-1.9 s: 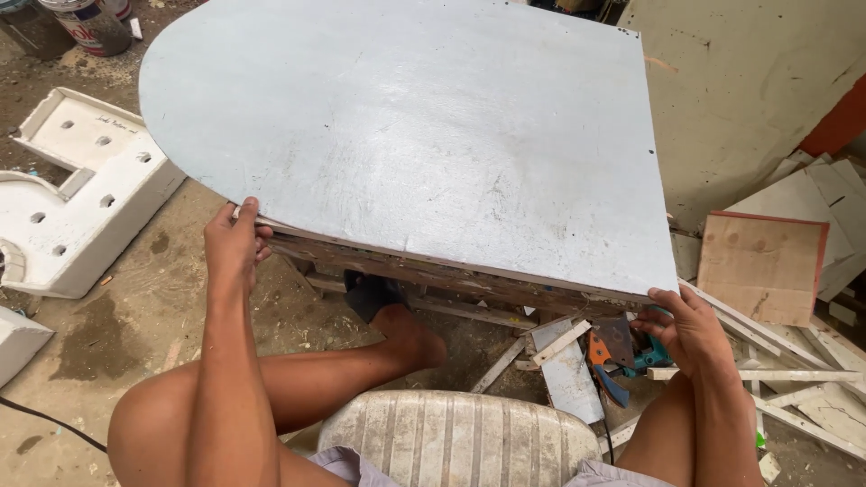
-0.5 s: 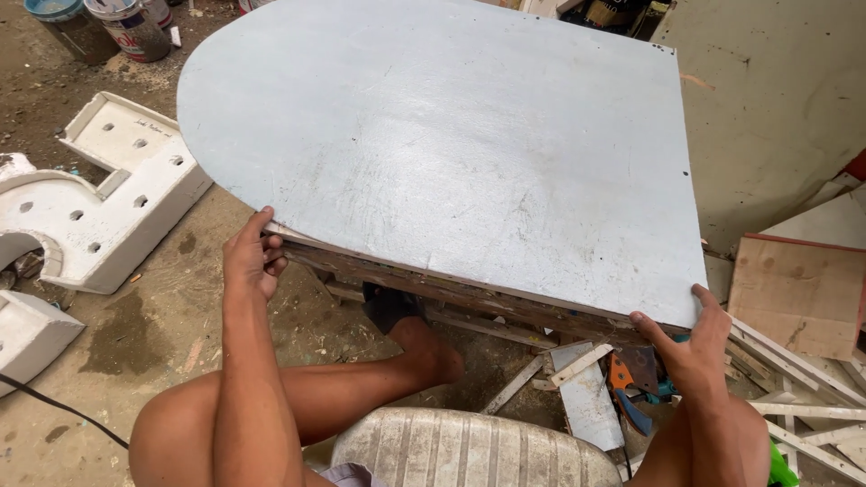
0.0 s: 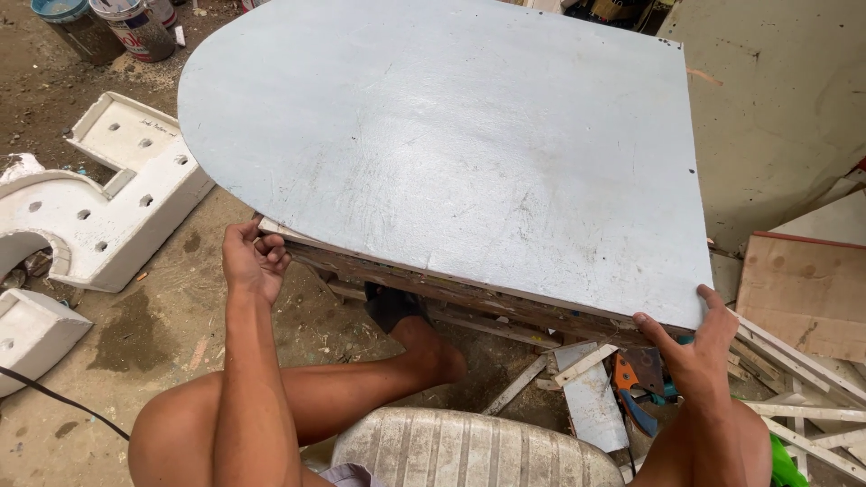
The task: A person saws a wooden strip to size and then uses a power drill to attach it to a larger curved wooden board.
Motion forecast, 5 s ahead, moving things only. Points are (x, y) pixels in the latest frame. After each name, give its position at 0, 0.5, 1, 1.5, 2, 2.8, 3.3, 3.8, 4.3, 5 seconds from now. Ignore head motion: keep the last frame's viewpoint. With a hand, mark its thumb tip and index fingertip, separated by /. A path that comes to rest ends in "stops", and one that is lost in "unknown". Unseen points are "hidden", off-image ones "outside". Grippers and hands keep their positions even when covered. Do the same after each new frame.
left hand: (252, 224)/(257, 226) (259, 226)/(256, 215) (260, 224)/(261, 224) (278, 217)/(261, 212) (305, 233)/(286, 250) (401, 250)/(395, 270) (402, 256)/(402, 264) (427, 261)/(417, 266) (426, 255)/(423, 267) (432, 256)/(421, 271)
right hand: (643, 319)/(701, 287) (645, 320)/(703, 288) (646, 320)/(702, 292) (662, 317)/(725, 296) (680, 324)/(683, 321) (687, 319)/(690, 324) (703, 311)/(720, 319) (713, 309)/(738, 323) (711, 309)/(722, 315) (705, 310)/(723, 321)

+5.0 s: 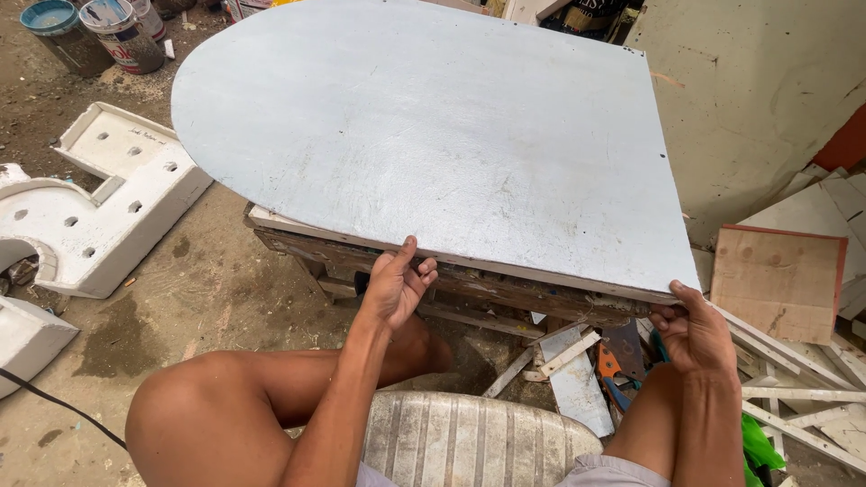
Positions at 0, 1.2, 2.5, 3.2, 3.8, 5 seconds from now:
pale blue curved wooden board: (436, 138) (424, 137) (412, 130) (419, 159) stops
left hand: (416, 238)/(407, 253) (416, 239)/(411, 251) (519, 263)/(519, 252) (549, 277)/(538, 264) (542, 281)/(533, 264) (527, 276)/(538, 259)
right hand: (671, 284)/(687, 293) (671, 298)/(692, 277) (658, 294)/(680, 279) (672, 365)/(695, 380) (625, 350)/(645, 352) (572, 431)/(568, 439)

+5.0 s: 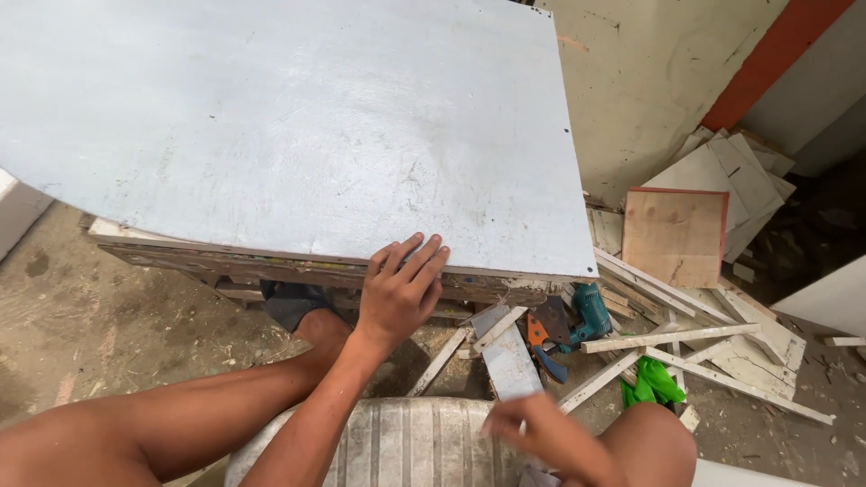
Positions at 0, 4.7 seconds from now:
left hand: (437, 271)/(447, 251) (235, 351)/(245, 376)
right hand: (498, 422)/(495, 429) (277, 337)/(291, 340)

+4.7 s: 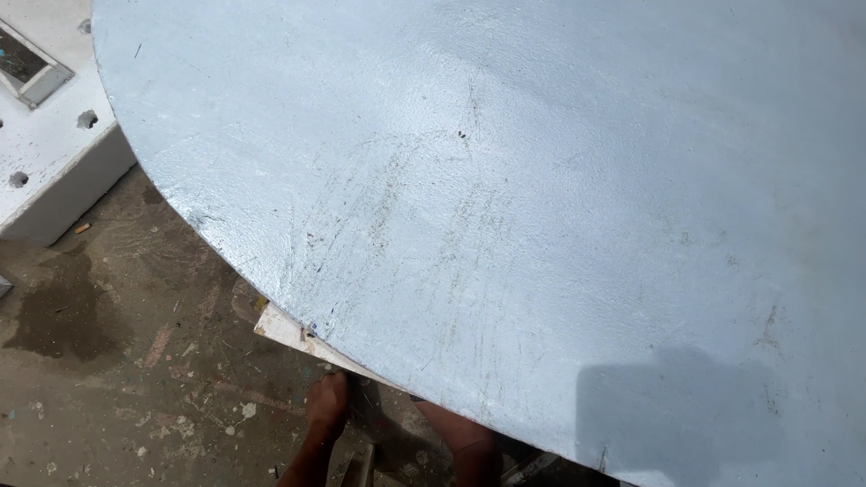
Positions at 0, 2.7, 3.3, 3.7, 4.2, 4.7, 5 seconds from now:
small black screws: hidden (585, 317) outside outside outside outside outside
left hand: (338, 370)/(341, 398) (546, 310)/(538, 336) outside outside outside outside outside
right hand: (424, 445)/(430, 435) outside outside outside outside outside outside

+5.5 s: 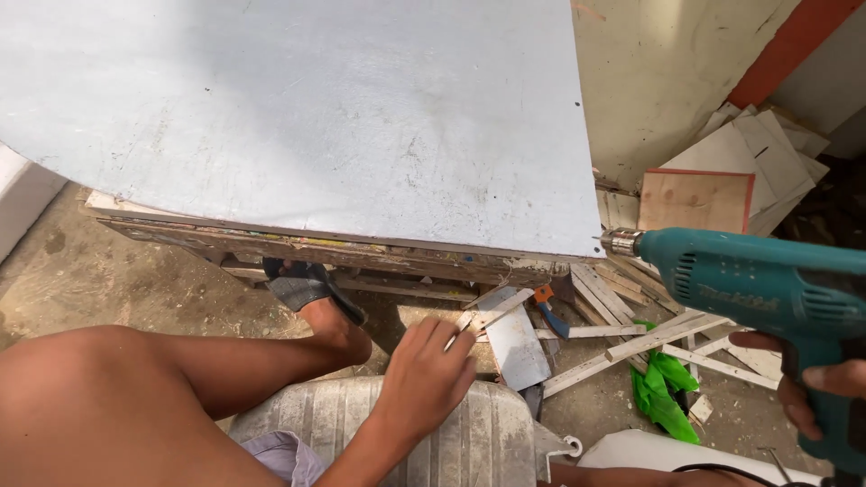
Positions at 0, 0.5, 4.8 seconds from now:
teal power drill: (758, 288) (731, 242) (719, 216)
left hand: (470, 355)/(470, 339) (550, 251)/(559, 257) (560, 253)/(554, 260)
right hand: (800, 371)/(733, 338) (783, 295)/(750, 243) (792, 260)/(783, 266)

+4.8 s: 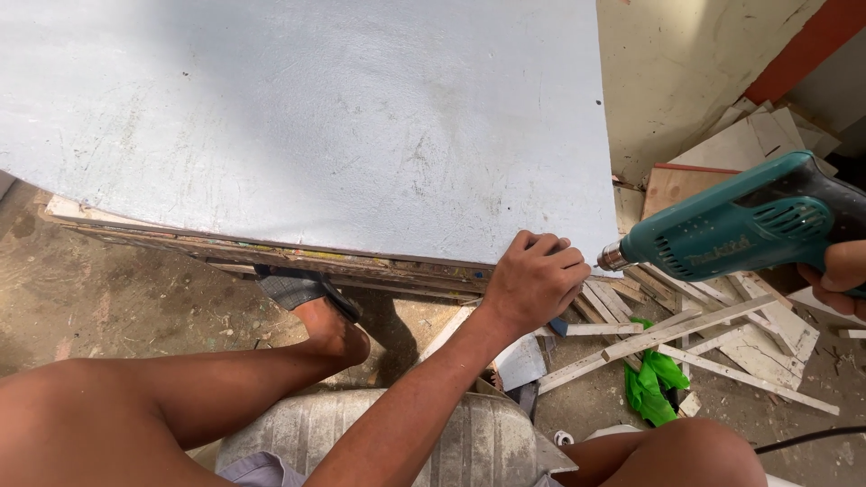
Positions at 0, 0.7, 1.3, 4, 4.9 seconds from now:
teal power drill: (737, 227) (724, 211) (727, 217) (744, 267) (709, 290)
left hand: (581, 271)/(574, 279) (582, 271)/(570, 281) (573, 264)/(567, 281) (571, 272)/(580, 276) (568, 289)/(590, 291)
right hand: (810, 279)/(799, 283) (807, 243)/(773, 230) (825, 259)/(811, 235) (811, 321)/(780, 311) (702, 311)/(704, 318)

